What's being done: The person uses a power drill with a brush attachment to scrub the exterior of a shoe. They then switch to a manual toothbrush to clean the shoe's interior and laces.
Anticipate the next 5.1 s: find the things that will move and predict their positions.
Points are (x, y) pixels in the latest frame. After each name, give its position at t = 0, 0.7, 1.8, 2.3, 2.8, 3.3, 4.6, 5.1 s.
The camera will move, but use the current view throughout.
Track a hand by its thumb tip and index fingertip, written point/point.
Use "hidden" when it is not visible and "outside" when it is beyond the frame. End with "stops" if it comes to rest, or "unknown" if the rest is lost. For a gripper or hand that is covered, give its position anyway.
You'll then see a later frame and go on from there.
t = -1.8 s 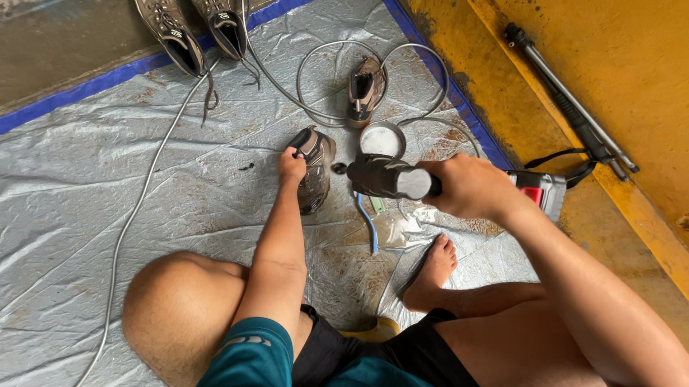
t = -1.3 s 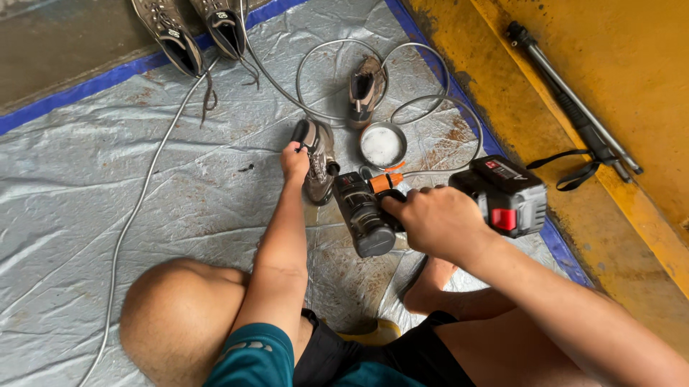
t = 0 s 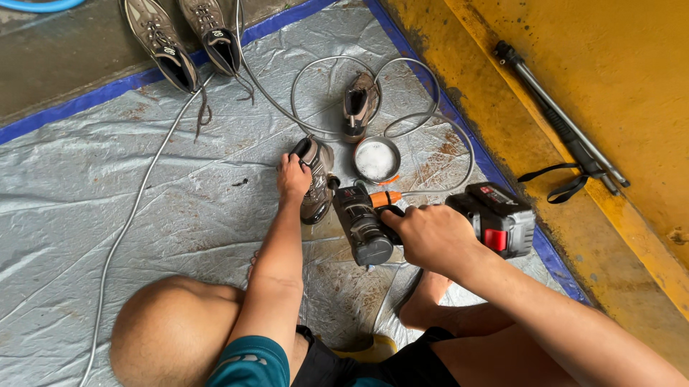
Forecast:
brown hiking shoe: (315, 180) (311, 180) (311, 140) (331, 145) (329, 163) (329, 162) (315, 174) (319, 176)
black cordless drill-style pressure washer gun: (398, 224) (400, 218) (421, 201) (435, 204) (434, 210) (442, 209) (441, 190) (431, 196)
left hand: (304, 165)/(298, 162) (303, 157)/(293, 149) (308, 144)/(302, 114) (320, 158)/(322, 133) (313, 162)/(328, 142) (316, 166)/(327, 143) (313, 195)/(273, 176) (310, 185)/(293, 184)
right hand: (412, 232)/(394, 224) (415, 229)/(393, 215) (438, 226)/(416, 190) (452, 228)/(428, 197) (448, 230)/(429, 200) (454, 228)/(436, 200) (440, 212)/(433, 176) (427, 215)/(424, 186)

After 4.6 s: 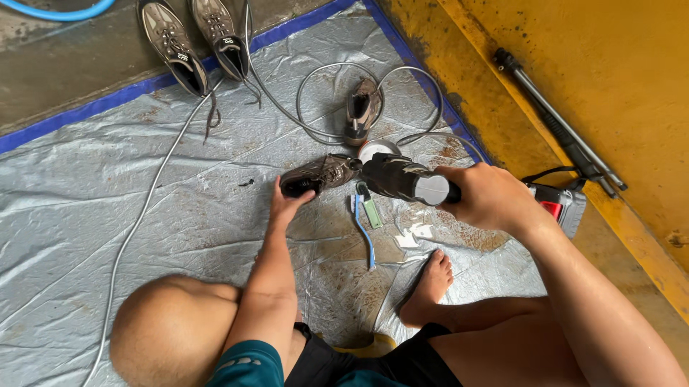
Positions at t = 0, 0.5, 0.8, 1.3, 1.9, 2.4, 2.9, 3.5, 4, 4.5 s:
brown hiking shoe: (319, 175) (323, 177) (309, 170) (296, 168) stops
black cordless drill-style pressure washer gun: (439, 187) (430, 193) (421, 205) (412, 234) (411, 243) (409, 239) (408, 235) (406, 226) (402, 219) (398, 217)
left hand: (317, 195)/(278, 177) (314, 185)/(297, 185) (289, 174)/(293, 189) (306, 175)/(296, 189) (311, 179)/(297, 193) (315, 181)/(295, 190) (317, 183)/(294, 191) (313, 182)/(293, 194) (314, 184)/(291, 193) (310, 184)/(284, 195)
right hand: (438, 208)/(431, 174) (426, 211)/(423, 183) (418, 223)/(416, 202) (421, 253)/(407, 231) (432, 259)/(406, 244) (429, 258)/(404, 240) (427, 254)/(404, 236) (424, 243)/(401, 224) (414, 237)/(397, 217) (409, 235)/(392, 214)

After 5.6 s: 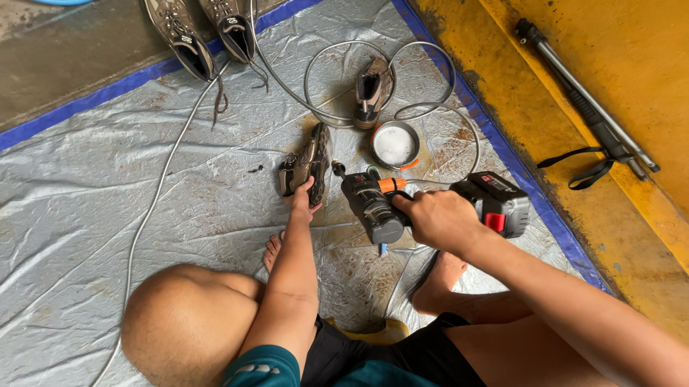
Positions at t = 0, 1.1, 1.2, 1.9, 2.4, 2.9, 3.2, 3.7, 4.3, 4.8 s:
brown hiking shoe: (308, 166) (310, 166) (309, 166) (310, 166) (309, 162) (313, 164) (314, 168) (311, 155) (293, 151) (280, 152)
black cordless drill-style pressure washer gun: (405, 205) (403, 203) (401, 200) (407, 191) (424, 184) (419, 189) (421, 190) (415, 225) (418, 226) (393, 200)
left hand: (316, 174)/(306, 190) (317, 175)/(296, 192) (316, 176)/(296, 192) (317, 177)/(294, 190) (290, 168)/(300, 182) (293, 168)/(301, 184) (294, 171)/(301, 186) (301, 158)/(307, 174) (302, 161)/(285, 179) (293, 164)/(276, 183)
right hand: (422, 220)/(398, 205) (417, 214)/(396, 200) (417, 210)/(396, 197) (420, 206)/(401, 189) (438, 199)/(423, 179) (436, 204)/(416, 185) (437, 203)/(415, 184) (432, 242)/(410, 222) (430, 234)/(413, 227) (401, 204)/(394, 201)

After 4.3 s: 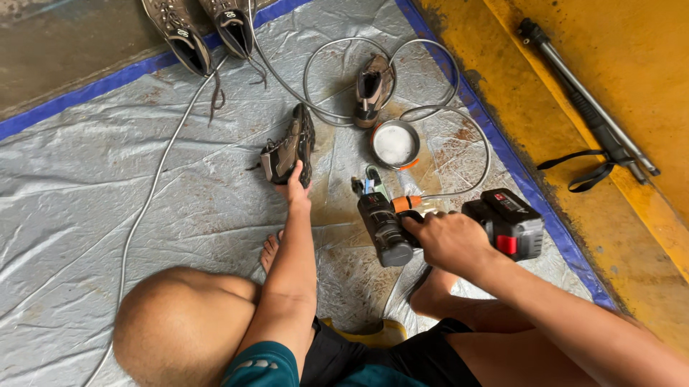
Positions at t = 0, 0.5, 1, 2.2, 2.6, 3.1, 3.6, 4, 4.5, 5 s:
brown hiking shoe: (291, 148) (278, 150) (287, 139) (291, 102) (286, 109) (284, 98) (291, 119) (293, 121) (301, 136) (330, 152)
black cordless drill-style pressure washer gun: (418, 226) (393, 200) (426, 185) (433, 185) (469, 181) (434, 196) (476, 192) (450, 200) (466, 180) (446, 191)
left hand: (300, 158)/(283, 177) (291, 161)/(274, 180) (301, 150)/(281, 166) (307, 125)/(276, 137) (297, 131)/(276, 139) (299, 123)/(275, 130) (303, 136)/(282, 146) (304, 138)/(283, 148) (314, 157)/(278, 168) (318, 161)/(316, 159)
right hand: (430, 235)/(412, 227) (401, 204)/(394, 201) (423, 208)/(435, 196) (431, 211)/(442, 217) (484, 205)/(479, 192) (442, 222)/(444, 214) (498, 213)/(498, 204) (469, 221)/(464, 209) (479, 205)/(478, 187) (459, 216)/(470, 206)

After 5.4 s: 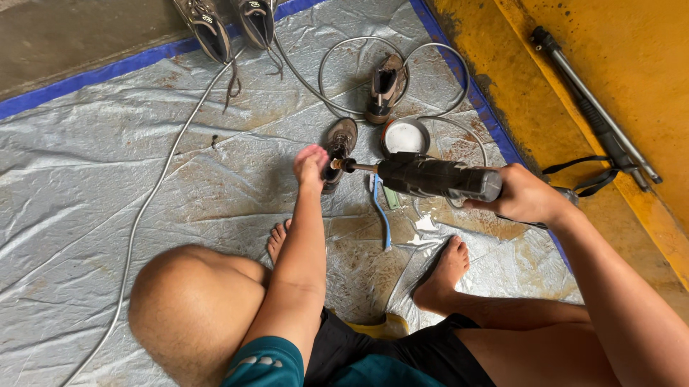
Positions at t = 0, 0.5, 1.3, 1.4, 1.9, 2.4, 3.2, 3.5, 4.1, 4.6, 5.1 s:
brown hiking shoe: (338, 151) (335, 148) (311, 153) (314, 151) (342, 144) (341, 151) (341, 151) (343, 154) (344, 143) (336, 144) (344, 135)
black cordless drill-style pressure washer gun: (450, 181) (454, 184) (445, 171) (442, 165) (428, 159) (427, 147) (450, 157) (478, 162) (474, 159) (469, 164) (476, 159)
left hand: (318, 152)/(315, 146) (339, 168)/(317, 157) (296, 164)/(304, 175) (299, 160)/(306, 170) (354, 170)/(331, 157) (390, 156)/(391, 153) (397, 151)/(395, 150) (366, 145)/(359, 125) (354, 155)/(341, 145) (347, 155)/(332, 141) (352, 141)/(339, 136)
right hand: (466, 207)/(473, 197) (467, 210)/(477, 197) (453, 199)/(463, 184) (447, 194)/(458, 180) (423, 177)/(434, 176) (414, 158)/(416, 156) (439, 162)/(435, 161) (469, 167)/(464, 168) (466, 161)/(461, 166) (467, 163)/(465, 176) (420, 157)/(427, 154)

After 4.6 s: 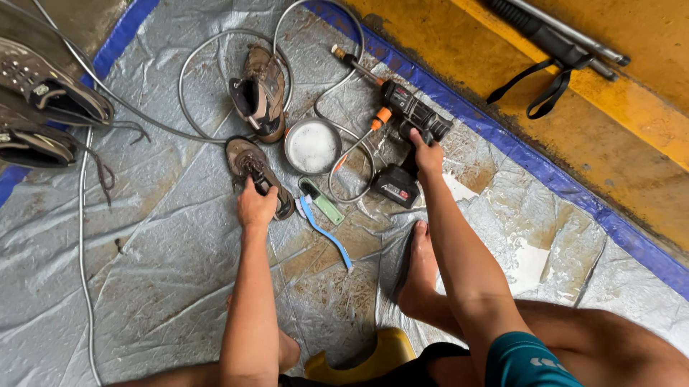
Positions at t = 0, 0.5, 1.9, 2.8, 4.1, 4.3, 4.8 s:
brown hiking shoe: (258, 176) (259, 167) (279, 203) (271, 200) (277, 197) (281, 200) (272, 205)
left hand: (273, 186)/(253, 174) (266, 174)/(255, 168) (266, 223)/(258, 218) (270, 216)/(259, 202) (260, 191)/(265, 195) (263, 192)/(272, 197) (263, 201)/(263, 200)
right hand: (408, 126)/(415, 137) (348, 156)/(354, 147) (309, 202)/(314, 192) (289, 218)/(292, 207) (280, 185)/(289, 189) (282, 186)/(291, 191) (301, 188)/(309, 191)

